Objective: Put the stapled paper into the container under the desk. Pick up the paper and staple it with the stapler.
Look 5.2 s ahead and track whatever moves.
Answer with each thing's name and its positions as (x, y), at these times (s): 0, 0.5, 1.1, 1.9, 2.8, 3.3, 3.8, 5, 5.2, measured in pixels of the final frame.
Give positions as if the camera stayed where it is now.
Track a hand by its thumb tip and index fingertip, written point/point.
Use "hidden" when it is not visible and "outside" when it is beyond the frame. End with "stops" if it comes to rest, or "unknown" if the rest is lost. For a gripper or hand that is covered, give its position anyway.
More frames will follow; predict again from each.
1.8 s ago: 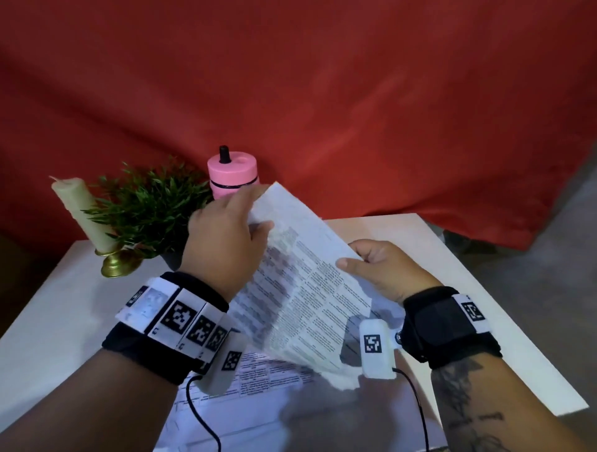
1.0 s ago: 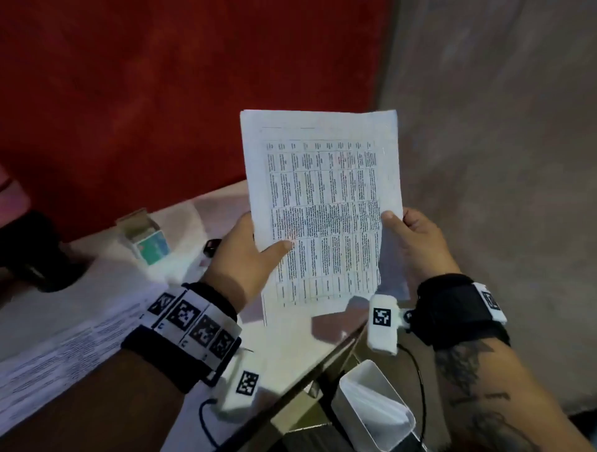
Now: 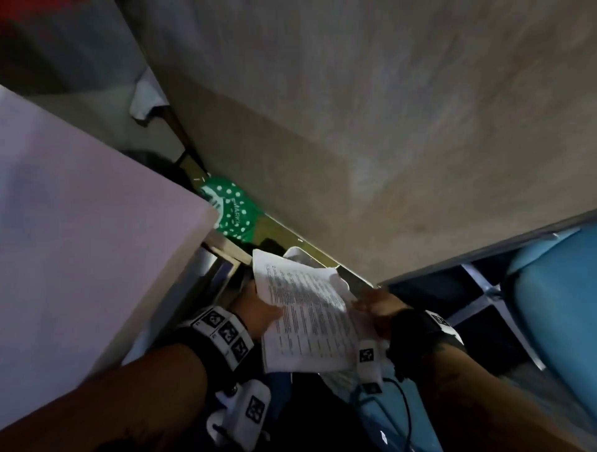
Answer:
printed paper sheets: (306, 312) (304, 316) (317, 301) (307, 280) (315, 283) (315, 283) hidden hidden hidden
printed paper sheets: outside outside outside outside outside outside outside outside (1, 329)
left hand: (285, 316)/(285, 297) (280, 296)/(282, 287) (288, 296)/(294, 285) (283, 281)/(284, 275) (326, 221)/(333, 201) outside outside outside outside
right hand: (348, 306)/(351, 300) (353, 314)/(343, 302) (361, 290)/(361, 289) (349, 284)/(348, 280) (332, 218)/(322, 207) (66, 110)/(2, 99) outside outside outside

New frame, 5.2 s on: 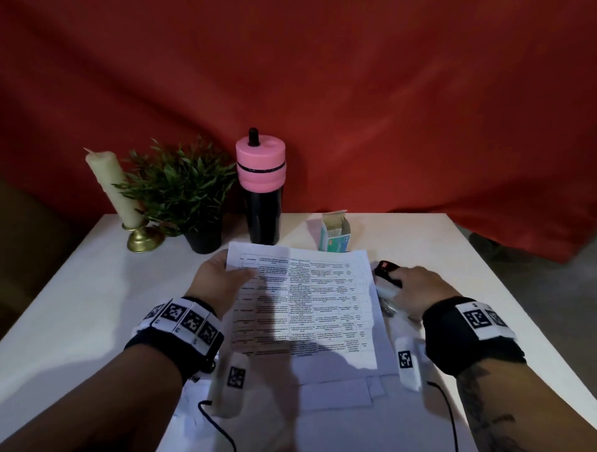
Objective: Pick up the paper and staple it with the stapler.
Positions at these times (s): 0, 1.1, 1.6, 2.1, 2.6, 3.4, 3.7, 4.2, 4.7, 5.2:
printed paper sheets: (303, 310) (321, 277) (327, 275) (331, 232) (347, 246) (357, 263) (354, 263) (338, 212) (347, 223) (361, 241)
white stapler: (392, 296) (363, 175) (363, 171) (433, 177) (417, 149) (391, 143) (384, 150) (445, 171) (442, 166) (407, 149)
left hand: (255, 271)/(257, 260) (313, 223)/(297, 234) (314, 241)/(318, 228) (309, 243)/(317, 233) (321, 211)/(310, 177) (352, 227)/(331, 210) (353, 231)/(337, 221) (305, 216)/(316, 224) (307, 207)/(321, 202) (329, 207)/(324, 218)
right hand: (389, 294)/(384, 276) (348, 151)/(326, 176) (344, 145)/(327, 174) (446, 141)/(395, 157) (413, 116)/(378, 140) (373, 109)/(359, 157) (366, 122)/(354, 168) (457, 129)/(409, 149) (450, 128)/(405, 146) (399, 119)/(380, 148)

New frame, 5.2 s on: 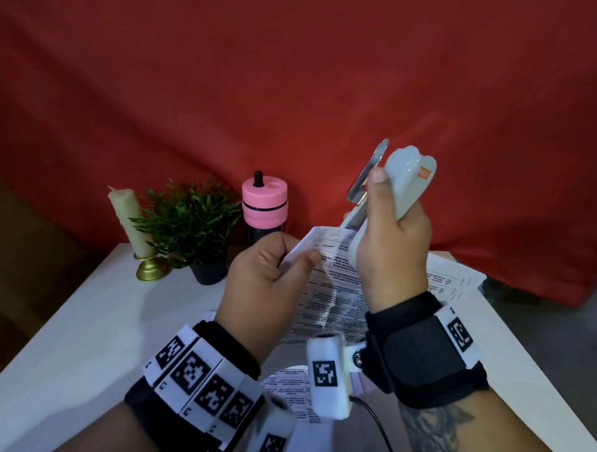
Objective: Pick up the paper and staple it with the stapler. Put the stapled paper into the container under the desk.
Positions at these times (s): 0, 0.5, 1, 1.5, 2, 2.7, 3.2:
printed paper sheets: (340, 284) (346, 285) (330, 252) (329, 259) (314, 331) (309, 373) (317, 334)
white stapler: (394, 196) (392, 192) (444, 210) (437, 209) (380, 242) (368, 320) hidden
left hand: (316, 250)/(312, 259) (339, 265)/(338, 255) (303, 269)/(318, 264) (299, 266)/(315, 264) (302, 263)/(299, 273) (267, 295)/(274, 292) (282, 276)/(281, 240)
right hand: (377, 175)/(360, 200) (366, 170)/(356, 200) (433, 179)/(402, 183) (425, 180)/(394, 189) (359, 221)/(362, 234) (365, 323)/(370, 320) (362, 314)/(356, 316)

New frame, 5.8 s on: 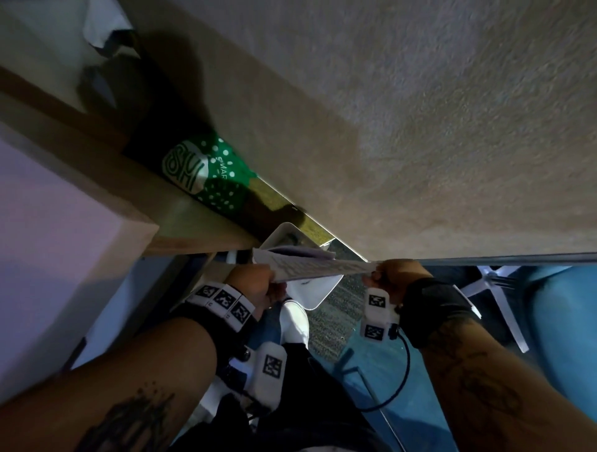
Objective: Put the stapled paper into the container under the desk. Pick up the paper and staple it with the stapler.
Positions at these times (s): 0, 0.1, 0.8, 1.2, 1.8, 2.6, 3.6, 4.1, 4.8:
printed paper sheets: (312, 267) (314, 266) (311, 267) (302, 264) (299, 265) (298, 303) hidden hidden hidden
right hand: (381, 274)/(372, 270) (384, 273)/(375, 268) (368, 272)/(366, 271) (348, 264)/(344, 266) (331, 283)/(324, 267) (307, 183)/(295, 178) unknown

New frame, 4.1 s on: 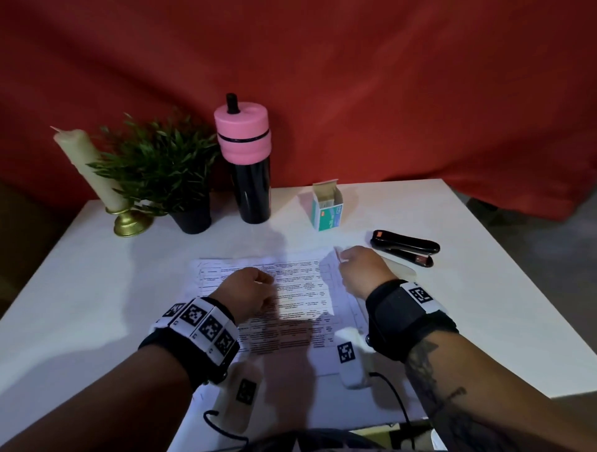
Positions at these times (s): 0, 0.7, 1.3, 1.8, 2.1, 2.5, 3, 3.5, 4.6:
printed paper sheets: (285, 308) (281, 272) (279, 299) (278, 297) (272, 273) (263, 273) (270, 258) (272, 225) (281, 246)
white stapler: (403, 272) (385, 268) (373, 265) (361, 178) (297, 167) (248, 168) (282, 166) (358, 165) (262, 127)
left hand: (273, 287)/(273, 284) (229, 243)/(182, 214) (228, 251)/(232, 240) (246, 243)/(244, 243) (265, 233)/(261, 233) (268, 226)/(261, 226) (268, 236)/(273, 217) (264, 234)/(273, 220) (271, 215)/(279, 199)
right hand: (345, 267)/(336, 262) (355, 249)/(345, 241) (378, 277)/(376, 259) (354, 185)/(372, 184) (305, 153)/(305, 152) (270, 158)/(274, 161) (297, 144)/(293, 172) (372, 148)/(364, 164) (289, 103)/(285, 143)

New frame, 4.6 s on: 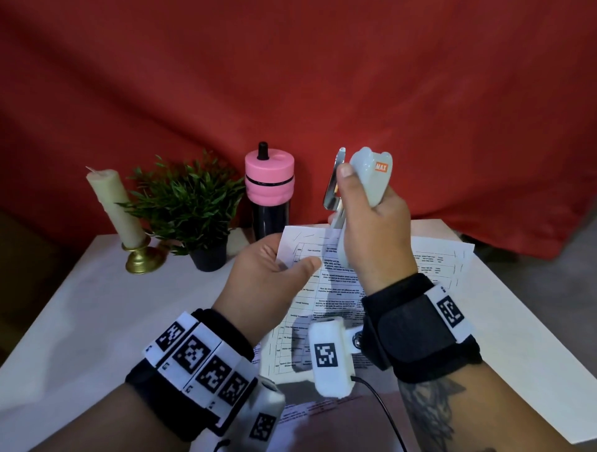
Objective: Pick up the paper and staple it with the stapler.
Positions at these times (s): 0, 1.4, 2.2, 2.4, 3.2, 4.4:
printed paper sheets: (340, 294) (328, 245) (348, 267) (347, 271) (330, 255) (346, 322)
white stapler: (361, 196) (432, 198) (403, 182) (404, 180) (441, 206) (420, 307)
left hand: (315, 260)/(324, 245) (302, 241)/(316, 232) (312, 242)/(326, 230) (318, 247)/(330, 232) (288, 268)/(311, 264) (296, 245)/(302, 245)
right hand: (345, 163)/(337, 196) (435, 159)/(403, 175) (386, 146)/(370, 171) (383, 143)/(367, 178) (448, 183)/(408, 206) (412, 303)/(417, 317)

